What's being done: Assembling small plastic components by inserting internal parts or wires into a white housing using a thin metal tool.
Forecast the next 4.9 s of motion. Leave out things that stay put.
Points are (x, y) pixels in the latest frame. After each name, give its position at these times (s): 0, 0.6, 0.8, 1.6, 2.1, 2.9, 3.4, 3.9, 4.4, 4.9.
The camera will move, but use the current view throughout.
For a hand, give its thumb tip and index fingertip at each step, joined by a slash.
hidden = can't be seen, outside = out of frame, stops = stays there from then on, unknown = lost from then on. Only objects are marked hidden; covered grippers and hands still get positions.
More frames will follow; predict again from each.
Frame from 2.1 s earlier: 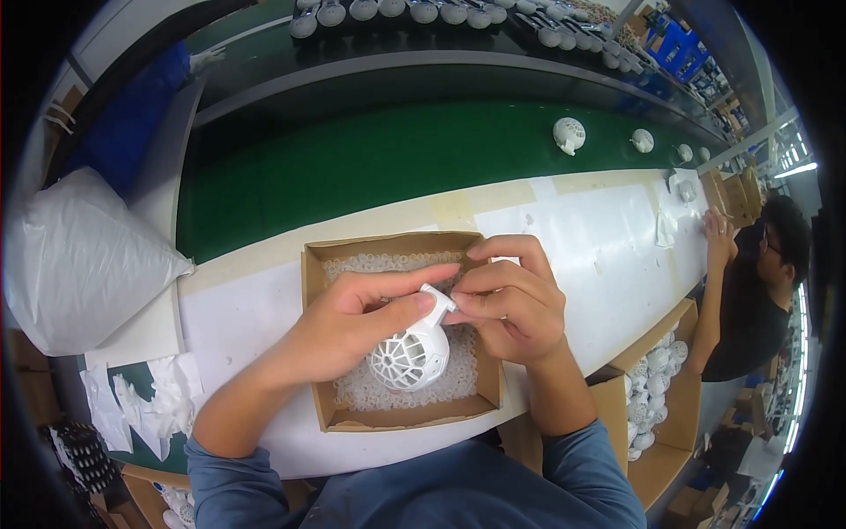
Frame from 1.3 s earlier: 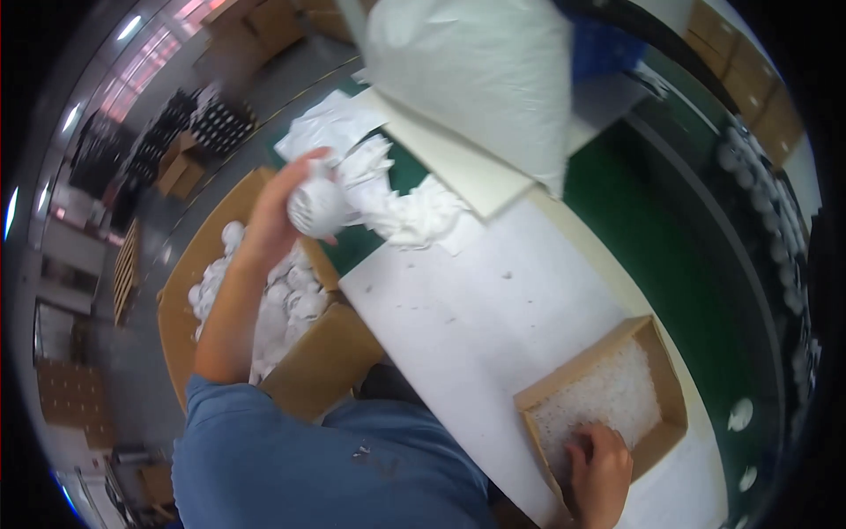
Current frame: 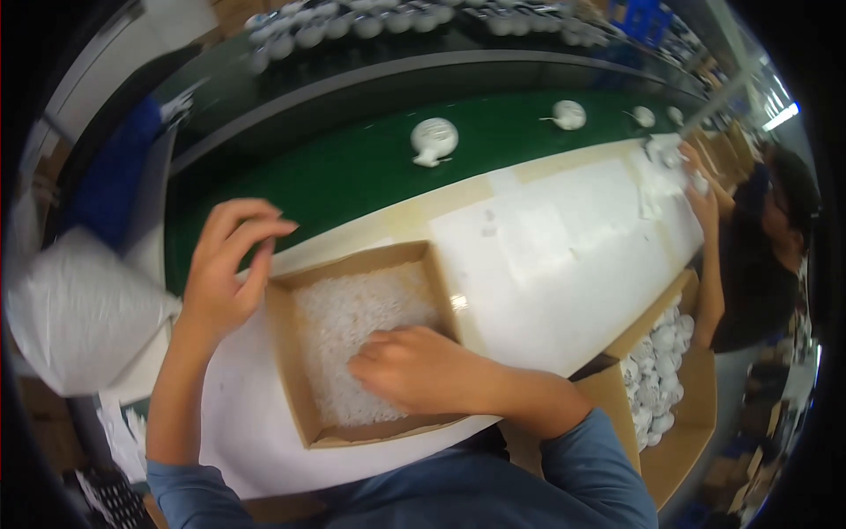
white round fan housing: (434, 139) (385, 146) (347, 159) (344, 281) (349, 283) (367, 321) (370, 353) (380, 338) (317, 237) (345, 265)
left hand: (260, 251)/(281, 233) (392, 155)/(395, 141) (338, 129)/(346, 135) (348, 269)/(352, 259) (362, 287)/(367, 262) (375, 323)/(381, 232) (363, 301)/(396, 257) (383, 320)/(392, 246) (262, 206)/(298, 180) (296, 257)/(316, 179)
right hand: (377, 381)/(381, 375) (356, 376)/(355, 373) (345, 373)/(340, 367) (384, 288)/(383, 272) (381, 300)/(375, 283) (382, 309)/(368, 292) (386, 303)/(378, 300) (389, 318)/(379, 302) (396, 390)/(377, 379) (364, 380)/(365, 372)

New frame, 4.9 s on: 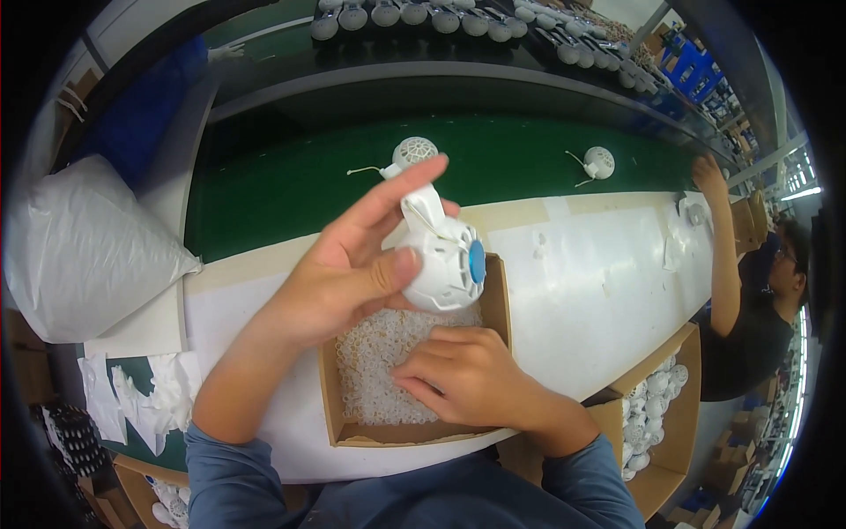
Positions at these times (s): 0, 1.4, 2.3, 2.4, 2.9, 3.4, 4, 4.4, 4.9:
white round fan housing: (442, 264) (414, 311) (449, 323) (444, 316) (445, 348) (451, 328) (410, 253) (430, 308) (459, 349)
left hand: (414, 248)/(424, 161) (443, 301)/(451, 293) (459, 299)/(478, 265) (456, 300)/(474, 266) (466, 304)/(489, 283) (465, 300)/(465, 263) (349, 186)/(421, 188) (390, 268)/(423, 231) (465, 382)/(493, 307)
right hand: (411, 385)/(415, 377) (472, 306)/(479, 290) (480, 302)/(491, 280) (478, 303)/(487, 282) (491, 310)/(498, 305) (491, 293)/(497, 296) (478, 322)/(489, 268) (492, 320)/(518, 249) (451, 362)/(458, 319)

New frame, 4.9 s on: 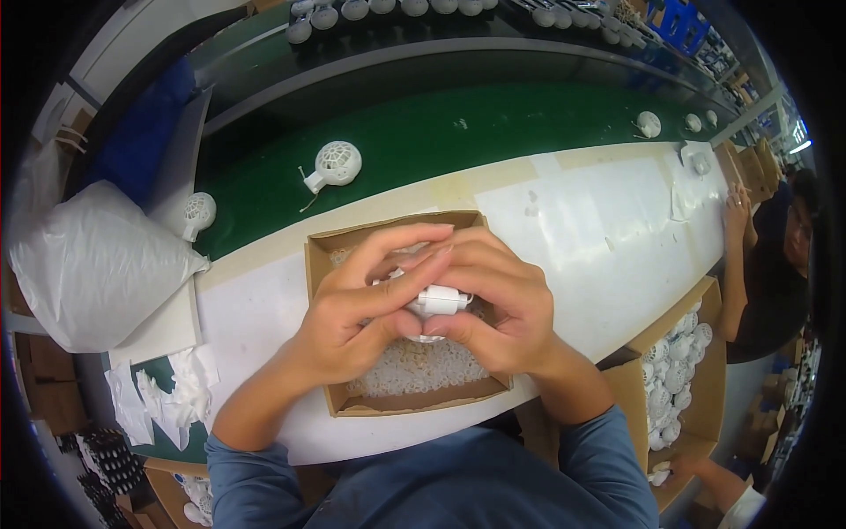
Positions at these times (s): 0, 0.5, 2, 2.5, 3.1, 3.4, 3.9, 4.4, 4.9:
white wiping cloth: (190, 382) (190, 382) (192, 371) (168, 348) (527, 236) (480, 277) (415, 326) (478, 245) (410, 323)
left hand: (435, 341)/(453, 260) (451, 355)/(458, 275) (204, 394)/(185, 366) (169, 364)/(177, 354) (234, 178)/(279, 126) (282, 177)/(328, 128) (265, 185)/(333, 115) (242, 175)/(314, 102) (175, 220)/(284, 96)
right hand: (425, 323)/(421, 276) (428, 330)/(421, 289) (439, 350)/(406, 322) (438, 347)/(408, 317) (537, 242)/(531, 221) (487, 281)/(487, 258) (440, 303)/(394, 301) (457, 248)/(441, 225) (412, 318)/(407, 229)

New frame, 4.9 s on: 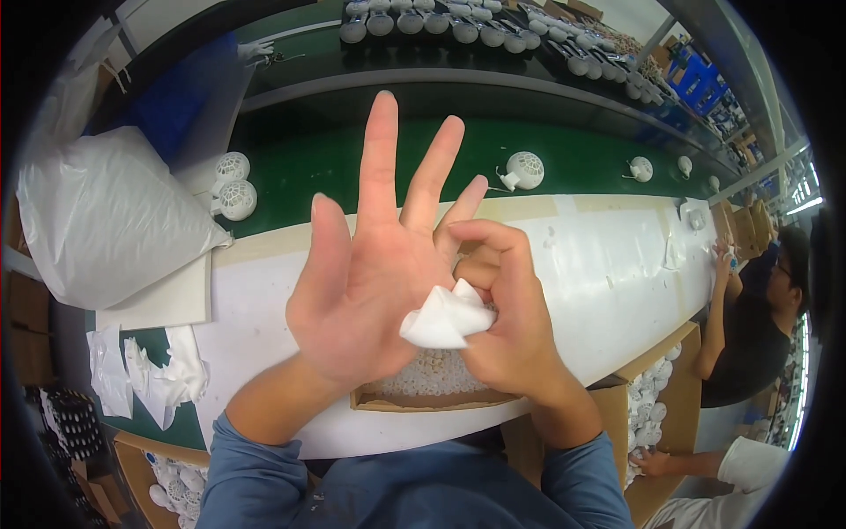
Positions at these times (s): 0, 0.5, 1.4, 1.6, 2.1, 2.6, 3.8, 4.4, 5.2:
white wiping cloth: (446, 317) (520, 249) (433, 314) (463, 273) (426, 325) (459, 290) (452, 315) (489, 259) (187, 355)
left hand: (275, 181)/(382, 102) (306, 153)/(406, 114) (305, 162)/(407, 103) unknown
right hand: (441, 316)/(451, 238) (494, 258)/(493, 213) (440, 307)/(450, 283) (444, 271)/(442, 273) (427, 283)/(473, 186) (447, 281)/(434, 212) (428, 296)/(416, 229) (486, 258)/(469, 230) (441, 345)/(442, 328)

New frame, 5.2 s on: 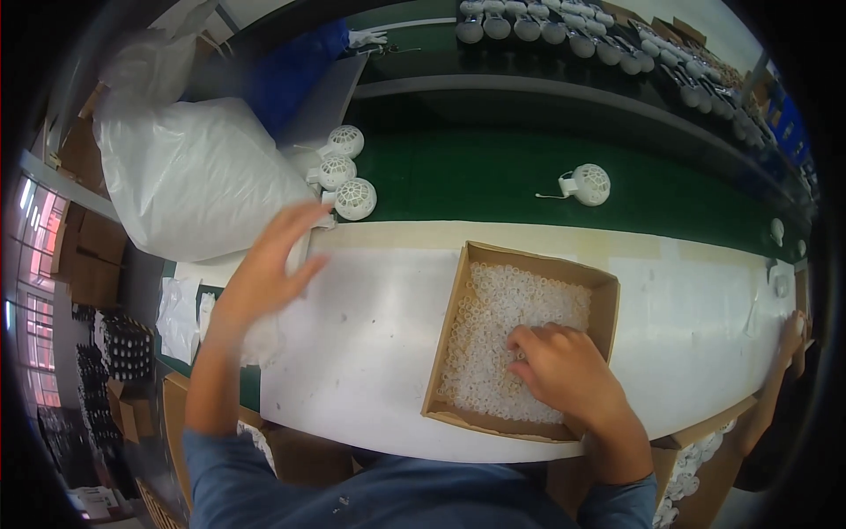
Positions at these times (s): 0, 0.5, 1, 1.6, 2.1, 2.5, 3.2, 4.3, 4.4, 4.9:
white round fan housing: (345, 142) (380, 154) (401, 248) (410, 262) stops
white round fan housing: (336, 172) (339, 210) (343, 243) (339, 281) stops
white round fan housing: (591, 184) (591, 184) (591, 184) (602, 192) (538, 192) (587, 203) (599, 229) (692, 253) (694, 258) (679, 269)
left hand: (324, 260)/(331, 203) (385, 160)/(371, 133) (403, 270)/(396, 233) (479, 181)/(513, 162) (442, 187)/(490, 177) (502, 193)/(502, 168) (594, 218)/(583, 214) (651, 203)/(634, 189) (657, 224)/(638, 198) (642, 247)/(630, 220)
right hand: (517, 365)/(522, 349) (510, 365)/(516, 349) (513, 363)/(519, 349) (527, 354)/(525, 346) (527, 356)/(523, 352) (526, 353)/(527, 349) (585, 305)/(591, 291) (654, 266)/(655, 250) (666, 264)/(666, 248) (667, 261)/(664, 244)

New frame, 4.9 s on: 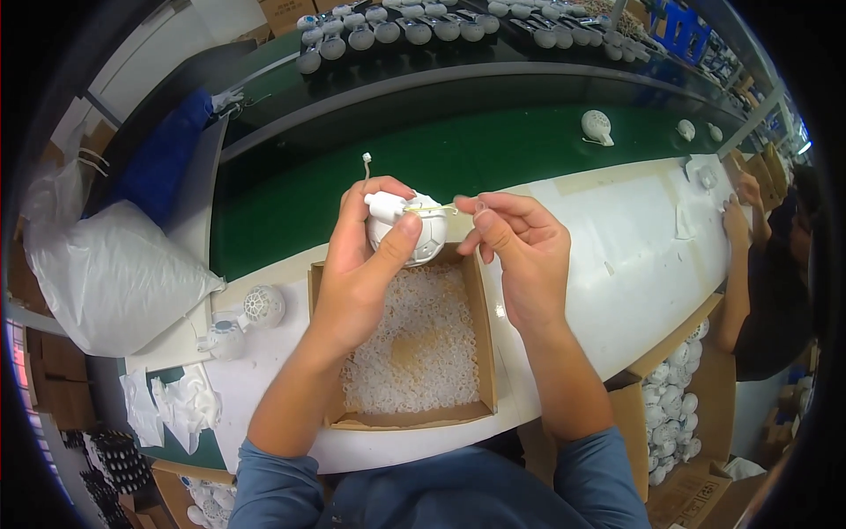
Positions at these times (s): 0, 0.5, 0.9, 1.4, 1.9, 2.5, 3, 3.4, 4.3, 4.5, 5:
white round fan housing: (410, 230) (422, 239) (434, 254) (431, 297) (439, 283) (437, 274) (347, 198) (372, 239) (401, 255) (404, 264) (396, 265)
left hand: (413, 218)/(412, 195) (421, 229)/(423, 207) (443, 239)/(456, 204) (441, 246)/(463, 249) (449, 257)/(457, 233) (449, 276)/(454, 234) (357, 202)/(345, 141) (370, 202)/(377, 162) (422, 256)/(424, 227) (434, 275)/(438, 240) (431, 290)/(437, 238)
right hand: (477, 214)/(474, 198) (479, 224)/(469, 212) (458, 242)/(458, 224) (463, 251)/(462, 237) (463, 256)/(464, 241) (470, 253)/(473, 247) (426, 332)/(417, 322) (417, 331)/(418, 324) (478, 235)/(484, 215) (471, 242)/(473, 227) (473, 259)/(479, 244)

